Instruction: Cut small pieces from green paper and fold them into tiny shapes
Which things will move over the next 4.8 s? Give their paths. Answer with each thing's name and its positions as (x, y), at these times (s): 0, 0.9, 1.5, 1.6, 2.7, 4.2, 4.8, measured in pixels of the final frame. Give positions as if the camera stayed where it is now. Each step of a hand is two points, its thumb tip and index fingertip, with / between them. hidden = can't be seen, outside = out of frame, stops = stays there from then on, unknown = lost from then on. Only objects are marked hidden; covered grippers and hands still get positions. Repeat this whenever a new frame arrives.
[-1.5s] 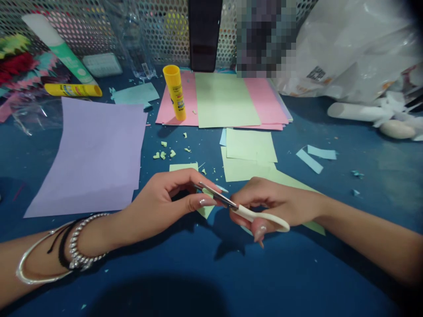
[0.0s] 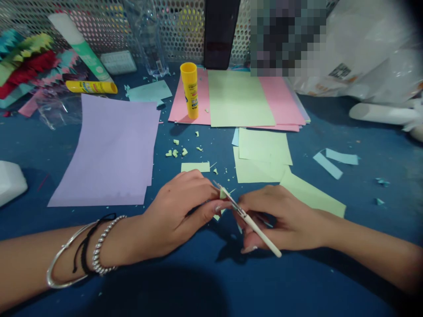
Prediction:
white-handled scissors: (245, 217) (247, 218) (245, 226) (245, 226) (244, 225) (245, 210) (262, 191)
tiny green paper cutout: (223, 193) (209, 188) (207, 198) (207, 198) (203, 205) (214, 192) (212, 190)
left hand: (222, 202)/(224, 213) (201, 187)/(204, 213) (205, 199)/(194, 217) (204, 201)/(193, 217) (197, 207)/(185, 225) (203, 196)/(213, 218) (206, 193)/(210, 217)
right hand: (243, 254)/(250, 233) (248, 256)/(253, 238) (246, 262)/(244, 240) (246, 261)/(246, 240) (245, 248)/(252, 240) (242, 240)/(254, 232) (242, 221)/(232, 151)

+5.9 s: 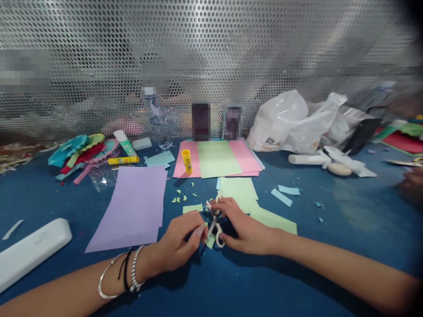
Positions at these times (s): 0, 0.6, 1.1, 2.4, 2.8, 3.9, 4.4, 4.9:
white-handled scissors: (215, 225) (216, 216) stops
tiny green paper cutout: (205, 225) (201, 220) (204, 208) (211, 204) stops
left hand: (202, 229)/(204, 244) (197, 225)/(196, 239) (201, 210)/(202, 227) (207, 211)/(207, 217) (208, 211)/(207, 218) (207, 210)/(203, 220) (207, 211)/(204, 221) (207, 209)/(205, 215)
right hand: (226, 238)/(209, 211) (225, 221)/(213, 201) (224, 228)/(213, 212) (213, 203)/(222, 212) (214, 205)/(222, 216) stops

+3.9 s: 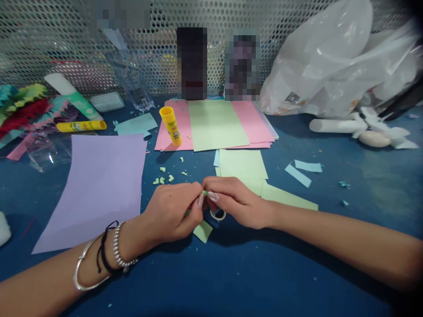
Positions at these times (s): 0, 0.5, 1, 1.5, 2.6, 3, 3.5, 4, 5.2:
left hand: (198, 198)/(192, 212) (198, 200)/(194, 215) (199, 198)/(196, 205) (205, 205)/(197, 213) (196, 194)/(199, 202) (200, 196)/(198, 208) (199, 185)/(192, 191) (210, 206)/(194, 212) (201, 200)/(199, 213)
right hand: (209, 194)/(219, 211) (209, 194)/(215, 208) (212, 195)/(220, 207) (214, 205)/(222, 214) (212, 203)/(216, 212) (209, 192)/(213, 206) (210, 187)/(211, 198) (209, 191)/(213, 203) (210, 195)/(214, 202)

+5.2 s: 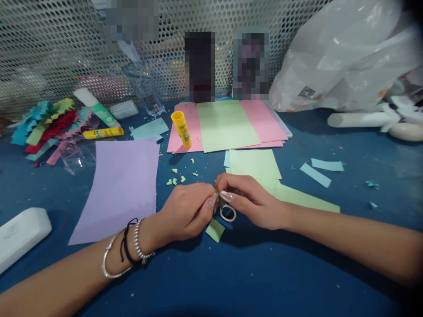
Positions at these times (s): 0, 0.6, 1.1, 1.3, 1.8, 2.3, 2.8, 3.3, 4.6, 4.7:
tiny green paper cutout: (217, 195) (217, 195) (219, 193) (219, 194) (219, 192) (217, 189) (215, 188) (215, 184) stops
left hand: (213, 200)/(212, 213) (213, 202)/(213, 213) (215, 203)/(212, 212) (217, 204)/(214, 211) (214, 197)/(210, 209) (209, 193)/(208, 208) (207, 194)/(212, 203) (222, 196)/(220, 193) (213, 185)/(218, 187) (213, 185)/(218, 186)
right hand: (222, 195)/(226, 202) (222, 195)/(227, 202) (221, 195)/(226, 199) (223, 196)/(226, 200) (226, 195)/(228, 199) (227, 195)/(224, 185) (227, 190)/(223, 192) (227, 187)/(223, 185) (236, 184)/(226, 183) (236, 184)/(226, 182)

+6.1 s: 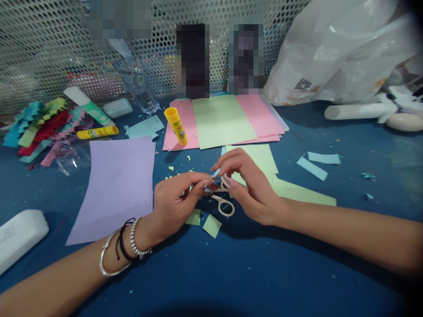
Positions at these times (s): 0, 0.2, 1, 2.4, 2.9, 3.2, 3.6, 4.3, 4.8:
tiny green paper cutout: (211, 179) (212, 177) (213, 181) (204, 166) (204, 167) (206, 167) (211, 174) (211, 171) (212, 175)
left hand: (207, 182)/(213, 182) (207, 180)/(213, 181) (211, 187)/(214, 189) (208, 175)/(212, 167) (211, 176)/(214, 167) (208, 173)/(215, 163) (211, 179)/(218, 170) (208, 178)/(216, 167) (204, 175)/(215, 174)
right hand: (230, 180)/(220, 179) (229, 180)/(220, 179) (228, 180)/(219, 180) (227, 178)/(213, 166) (227, 179)/(213, 171) (221, 176)/(214, 167) (221, 174)/(215, 173) (221, 173)/(214, 168) (223, 174)/(215, 173)

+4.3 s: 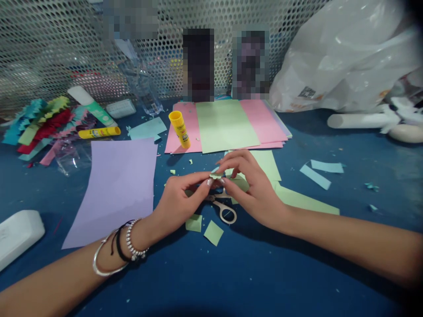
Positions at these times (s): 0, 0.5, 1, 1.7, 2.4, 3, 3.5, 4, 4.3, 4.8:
tiny green paper cutout: (215, 177) (216, 181) (216, 178) (217, 179) (218, 177) (218, 178) (216, 179) (216, 179) (216, 179) (199, 166)
left hand: (212, 183)/(219, 172) (208, 181)/(219, 180) (210, 182)/(215, 180) (211, 184)/(217, 182) (211, 183)/(218, 178) (216, 189)/(220, 179) (210, 186)/(218, 176) (211, 184)/(218, 178) (210, 184)/(216, 177) (199, 171)/(205, 166)
right hand: (225, 179)/(218, 174) (226, 180)/(219, 179) (225, 180)/(217, 177) (224, 180)/(218, 176) (227, 177)/(220, 175) (227, 179)/(221, 176) (224, 182)/(220, 178) (226, 182)/(221, 180) (225, 181)/(219, 177) (223, 191)/(203, 173)

